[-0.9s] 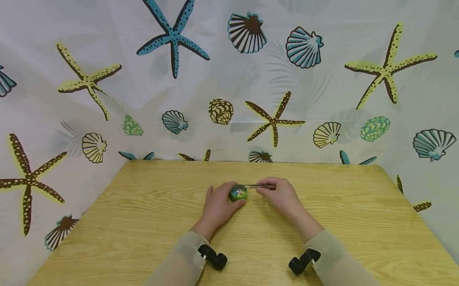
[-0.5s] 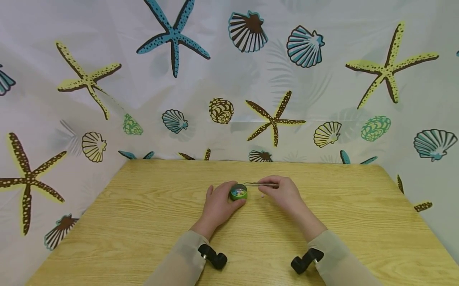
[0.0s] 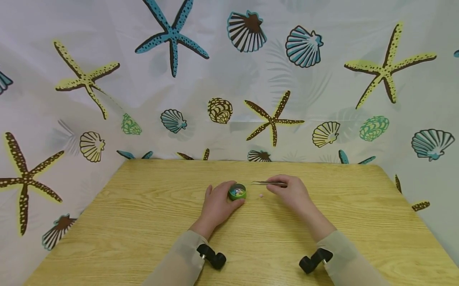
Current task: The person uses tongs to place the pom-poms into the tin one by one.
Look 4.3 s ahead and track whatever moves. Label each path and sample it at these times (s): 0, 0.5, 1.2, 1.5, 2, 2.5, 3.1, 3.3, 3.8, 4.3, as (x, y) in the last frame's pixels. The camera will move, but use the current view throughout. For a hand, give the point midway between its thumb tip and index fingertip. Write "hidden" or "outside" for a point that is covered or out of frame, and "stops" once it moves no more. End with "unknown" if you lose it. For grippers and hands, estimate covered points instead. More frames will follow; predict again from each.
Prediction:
metal tweezers: (270, 183) (278, 184) (278, 189) (278, 191) (278, 191) (280, 192) (280, 192) (280, 192) (280, 191) (278, 187)
right hand: (251, 180) (258, 182) (259, 186) (259, 187) (259, 188) (260, 189) (260, 189) (261, 188) (262, 187) (258, 183)

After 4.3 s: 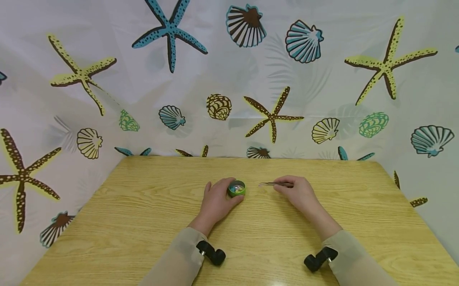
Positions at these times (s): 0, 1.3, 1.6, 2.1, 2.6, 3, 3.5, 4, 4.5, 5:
metal tweezers: (277, 184) (256, 182) (258, 181) (267, 180) (276, 180) (284, 181) (296, 182) (308, 181) stops
right hand: (258, 180) (239, 179) (241, 178) (248, 177) (257, 177) (264, 178) (275, 178) (286, 177) stops

